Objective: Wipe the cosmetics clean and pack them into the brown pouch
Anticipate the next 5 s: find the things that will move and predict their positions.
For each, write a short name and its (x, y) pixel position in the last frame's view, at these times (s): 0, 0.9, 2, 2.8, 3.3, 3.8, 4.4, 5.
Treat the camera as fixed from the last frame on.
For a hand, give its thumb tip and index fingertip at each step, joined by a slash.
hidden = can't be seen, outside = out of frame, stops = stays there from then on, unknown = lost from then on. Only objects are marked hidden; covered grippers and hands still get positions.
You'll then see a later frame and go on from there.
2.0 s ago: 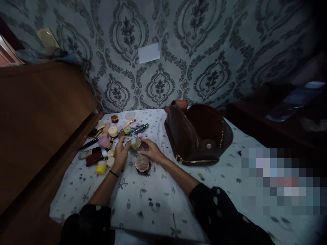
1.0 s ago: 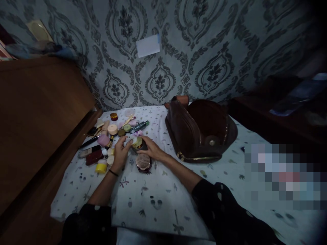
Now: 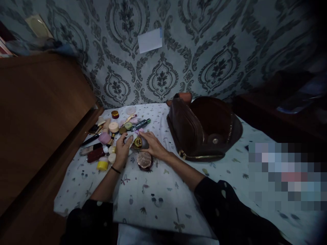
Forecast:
frosted jar with gold lid: (139, 142) (143, 141) (147, 139) (145, 141) (145, 139) (146, 139) (144, 138) (147, 138)
white wipe: (129, 140) (139, 140) (140, 140) (136, 141) (136, 144) (139, 143) (135, 141) (138, 140)
left hand: (133, 136)/(132, 135) (140, 143)/(142, 139) (139, 146)/(141, 143) (136, 137)/(137, 136) (135, 138)/(136, 141) (140, 142)/(141, 141) (134, 141)/(139, 135) (138, 143)/(142, 136)
right hand: (139, 151)/(136, 131) (139, 149)/(140, 128) (141, 148)/(141, 133) (141, 150)/(139, 134) (140, 147)/(142, 135) (142, 146)/(142, 131) (142, 144)/(141, 131) (144, 138)/(144, 134)

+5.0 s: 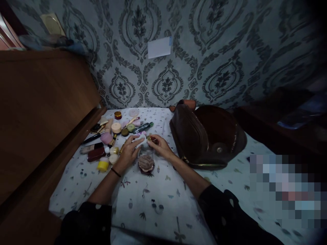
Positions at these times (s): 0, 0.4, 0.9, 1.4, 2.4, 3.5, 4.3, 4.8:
frosted jar with gold lid: (150, 142) (147, 142) (148, 140) (149, 140) (146, 142) (144, 145) stops
right hand: (147, 141)/(147, 137) (148, 144)/(146, 134) (148, 143)/(147, 134) (148, 141)/(149, 135) (146, 146)/(147, 135) stops

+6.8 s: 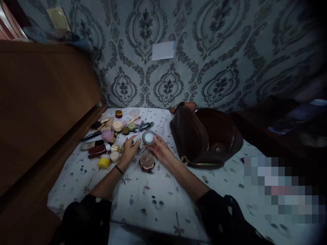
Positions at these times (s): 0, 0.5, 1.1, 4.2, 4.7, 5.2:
frosted jar with gold lid: (148, 138) (151, 138) (150, 143) hidden (204, 131) hidden
white wipe: (137, 140) (143, 144) (141, 142) hidden hidden hidden
left hand: (142, 140)/(142, 137) (145, 145)/(146, 143) (141, 141)/(143, 137) unknown
right hand: (153, 137)/(154, 134) (157, 134)/(154, 136) (148, 142)/(148, 137) unknown

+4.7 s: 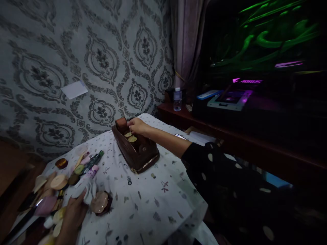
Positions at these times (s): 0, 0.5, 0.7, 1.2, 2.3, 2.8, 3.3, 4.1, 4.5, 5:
white wipe: hidden hidden (80, 192) (93, 195) (88, 192) (83, 195) (82, 189) (77, 190) (75, 189) (93, 176)
cream and navy blue jar: (59, 182) (59, 182) (59, 182) (59, 182) (59, 182) (59, 182) (58, 181) (95, 173) (95, 173) (101, 176)
round rose-gold compact: (101, 202) (101, 202) (101, 202) hidden (97, 193) (93, 200) stops
right hand: (131, 128)/(127, 126) (127, 131)/(123, 130) (103, 177)/(97, 168) (92, 201)/(90, 195) (94, 208)/(96, 194) (76, 176)/(77, 167) (56, 187)/(54, 177) (91, 183)/(93, 168) (93, 183)/(94, 169) (93, 188)/(94, 177)

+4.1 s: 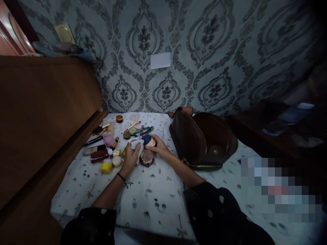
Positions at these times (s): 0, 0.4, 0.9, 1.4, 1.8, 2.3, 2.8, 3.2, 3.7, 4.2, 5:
white wipe: (137, 146) (137, 144) (148, 143) (141, 143) (140, 143) (145, 141) (142, 141) stops
left hand: (141, 143)/(142, 143) (139, 141)/(140, 142) (150, 140)/(150, 139) (141, 137)/(139, 147) (142, 140)/(144, 141) (147, 143)/(149, 136) (144, 141)/(147, 136) (146, 143)/(149, 136) (144, 142)/(147, 136) stops
right hand: (146, 148)/(148, 136) (148, 148)/(149, 138) (143, 151)/(145, 143) (143, 152)/(144, 139) (144, 150)/(146, 138) (148, 145)/(147, 136) stops

